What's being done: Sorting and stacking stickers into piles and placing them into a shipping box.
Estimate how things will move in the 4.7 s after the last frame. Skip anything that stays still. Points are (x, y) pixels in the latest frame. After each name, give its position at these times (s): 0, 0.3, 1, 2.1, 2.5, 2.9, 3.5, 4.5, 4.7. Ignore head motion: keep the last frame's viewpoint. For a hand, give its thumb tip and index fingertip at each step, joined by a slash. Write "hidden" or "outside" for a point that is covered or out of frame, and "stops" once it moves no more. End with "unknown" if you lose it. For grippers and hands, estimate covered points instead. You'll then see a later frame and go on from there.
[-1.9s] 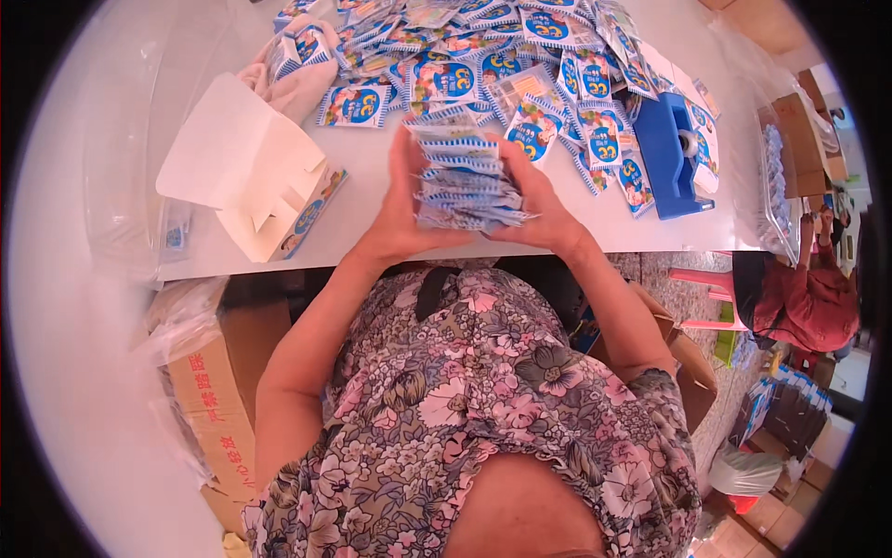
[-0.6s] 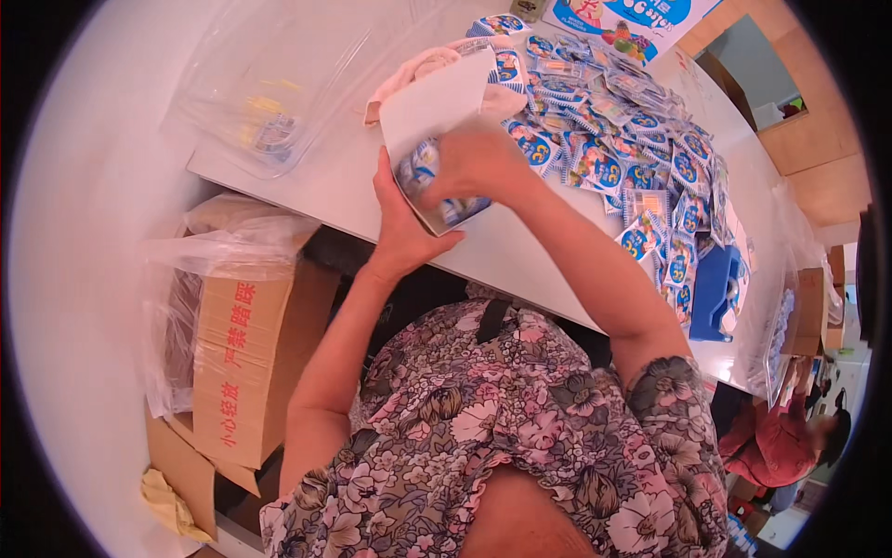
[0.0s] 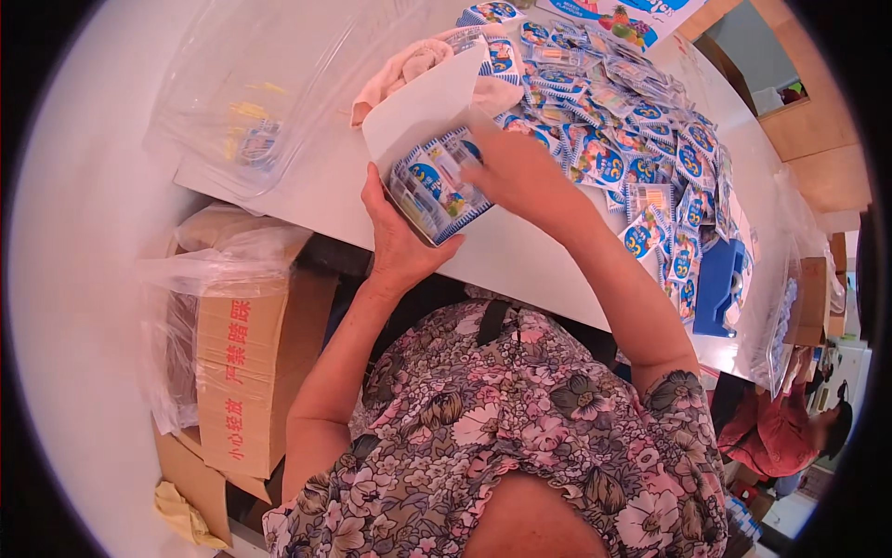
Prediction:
white and blue lidded display box: (435, 167) (432, 171) (402, 149) (390, 156) stops
stack of blue sticker packets: (440, 184) (439, 187) (428, 165) (416, 172) stops
stack of blue sticker packets: hidden hidden hidden (564, 285) (555, 285) (554, 287) (550, 272) stops
left hand: (460, 237)/(372, 166) (458, 238)/(398, 186) (407, 238)/(423, 177) (543, 276)/(560, 265) (533, 286)/(552, 271) (528, 287)/(545, 275) (532, 287)/(554, 274) (523, 278)/(553, 254) (521, 275)/(553, 252)
right hand: (457, 181)/(471, 139) (463, 176)/(465, 151) (516, 201)/(518, 158) (603, 242)/(603, 224) (586, 185)/(596, 172) (561, 175)/(551, 155) (581, 243)/(583, 237) (564, 191)/(549, 176) (536, 173)/(524, 162)

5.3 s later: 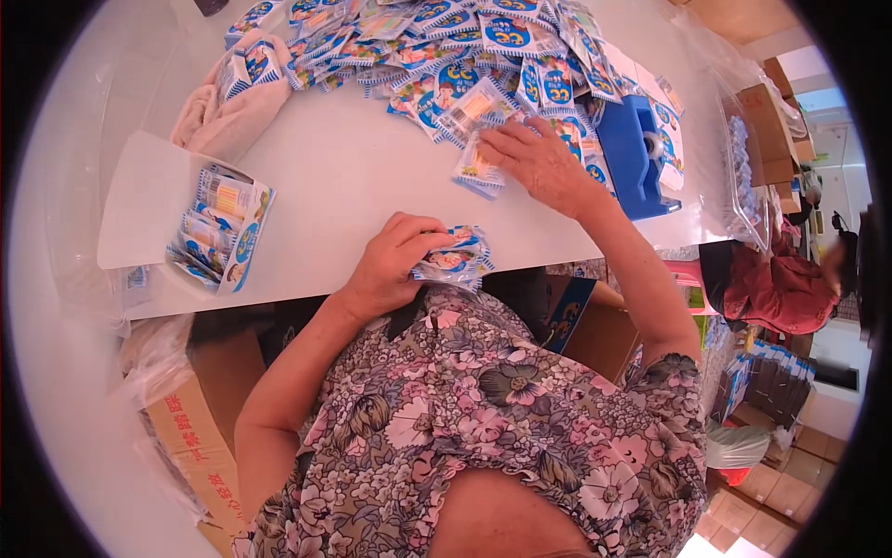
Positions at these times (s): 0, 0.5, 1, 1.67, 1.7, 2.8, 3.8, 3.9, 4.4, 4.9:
stack of blue sticker packets: (452, 258) (452, 258) (454, 248) (457, 248) (457, 249) (455, 245) (474, 251) (474, 249) (472, 248) (470, 241)
left hand: (433, 265)/(453, 237) (436, 261)/(446, 234) (438, 266)/(448, 232) (432, 263)/(447, 235) (433, 264)/(447, 235) (441, 264)/(443, 223) (455, 271)/(464, 235) (455, 271)/(466, 231) (456, 268)/(463, 215) (453, 268)/(458, 225)
right hand: (513, 163)/(484, 148) (469, 208)/(453, 194) (480, 116)/(466, 103) (470, 133)/(489, 125) (462, 133)/(483, 120) (578, 140)/(579, 122) (569, 146)/(560, 128) (571, 140)/(561, 122) (542, 143)/(542, 132) (526, 187)/(532, 173)

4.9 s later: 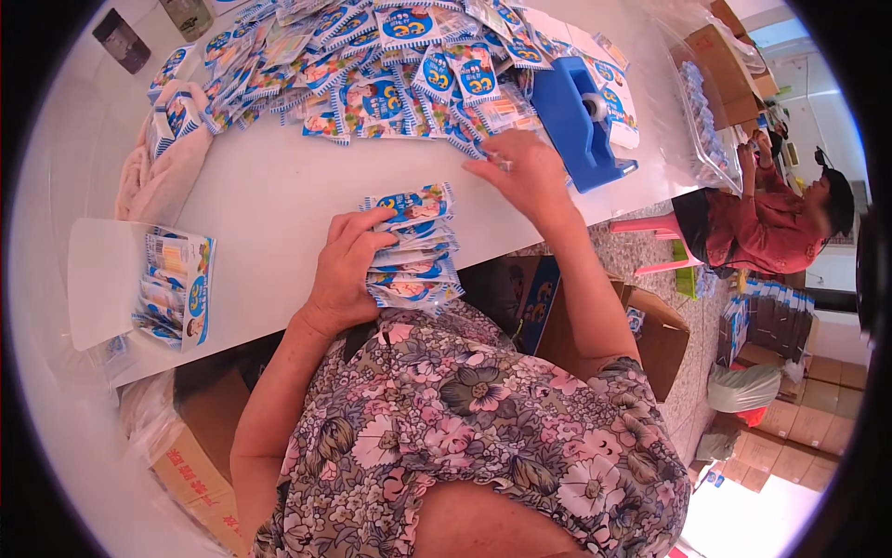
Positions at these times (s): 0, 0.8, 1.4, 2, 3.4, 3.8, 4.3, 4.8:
white and blue lidded display box: (156, 286) (156, 286) (156, 286) (156, 286) (156, 286) (159, 276) (184, 247) (174, 260)
stack of blue sticker packets: (413, 248) (412, 244) (390, 212) (360, 189) (346, 181) (320, 176) (174, 275) (175, 256)
left hand: (402, 278)/(394, 236) (397, 274)/(395, 235) (386, 256)/(323, 174) (402, 251)/(331, 161) (247, 334)/(139, 344) (206, 320)/(127, 320) (265, 273)/(162, 297) (237, 301)/(180, 270)
right hand: (464, 178)/(468, 162) (453, 172)/(434, 143) (411, 256)/(380, 162) (396, 282)/(385, 124) (353, 224)/(340, 152) (313, 224)/(317, 121) (189, 304)/(171, 227) (196, 245)/(180, 210)

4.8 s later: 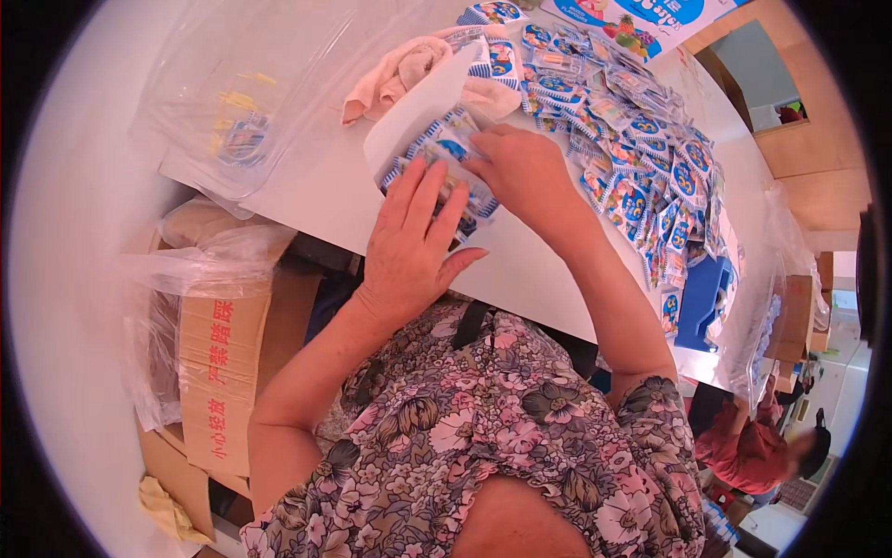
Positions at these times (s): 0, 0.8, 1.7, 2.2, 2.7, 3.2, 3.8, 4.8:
white and blue lidded display box: (435, 165) (420, 158) (415, 160) (410, 159) (410, 159) (428, 166) (436, 208) (538, 200)
stack of blue sticker packets: (446, 165) (456, 179) (432, 171) (414, 172) (410, 169) (418, 172) hidden hidden
left hand: (484, 253)/(464, 186) (468, 229)/(456, 142) (484, 266)/(475, 161) (485, 259)/(467, 163) (507, 233)/(494, 144) (487, 280)/(500, 181) (442, 285)/(454, 244) (492, 238)/(520, 194)
right hand: (464, 175)/(466, 135) (491, 160)/(492, 136) (480, 173)/(484, 165) (456, 191)/(465, 133) (457, 194)/(458, 154) (443, 34)/(388, 85) (428, 224)/(386, 190) (544, 254)/(555, 198)

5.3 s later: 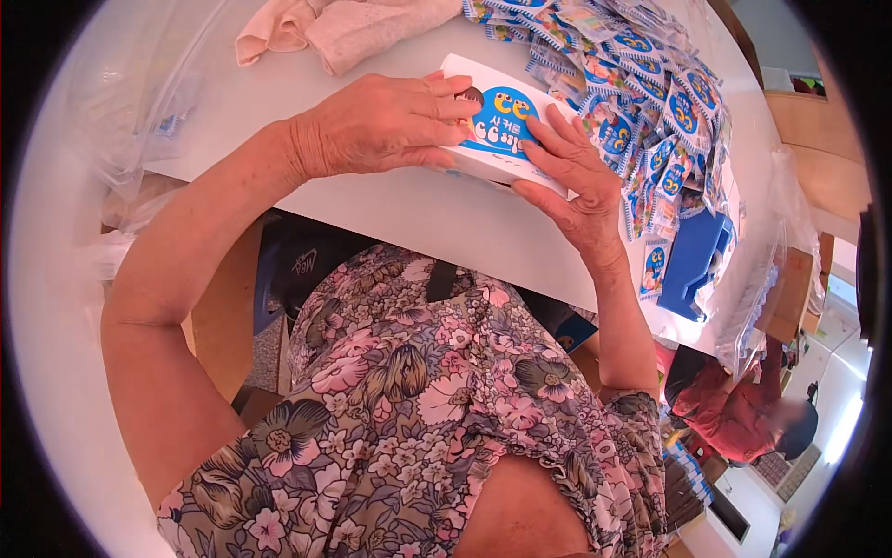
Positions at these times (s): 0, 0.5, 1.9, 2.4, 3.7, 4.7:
white and blue lidded display box: (499, 123) (492, 127) (521, 133) (582, 203) (601, 203) (576, 263)
left hand: (433, 163)/(466, 134) (418, 173)/(461, 136) (483, 174)/(515, 131) (542, 226)/(584, 197) (561, 231)/(599, 196) (544, 279)/(605, 255)
right hand: (514, 188)/(520, 142) (514, 195)/(516, 153) (658, 262)/(670, 249) (698, 293)/(689, 290) (581, 239)/(566, 251) (549, 290)/(617, 242)

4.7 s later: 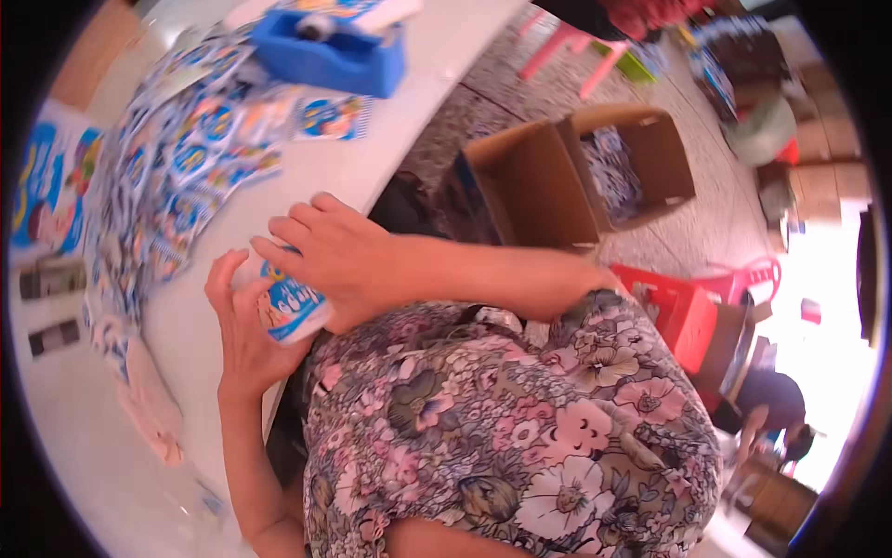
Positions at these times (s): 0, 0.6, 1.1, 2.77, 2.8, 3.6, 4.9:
white and blue lidded display box: (290, 296) (511, 224) (478, 253) hidden hidden hidden hidden
white and blue folding box blank: hidden hidden hidden outside outside outside (134, 297)
clear-backed sticker packet: hidden hidden hidden (335, 8) (335, 8) (215, 64) hidden
left hand: (319, 319)/(270, 270) (393, 236)/(409, 191) (417, 243)/(410, 219) (434, 230)/(449, 205) (434, 230)/(449, 204) (430, 229)/(445, 205) (198, 349)/(88, 423)
right hand: (334, 311)/(261, 244) (507, 236)/(530, 208) (470, 268)/(487, 248) outside outside (198, 65)/(186, 53) (140, 300)/(119, 308)

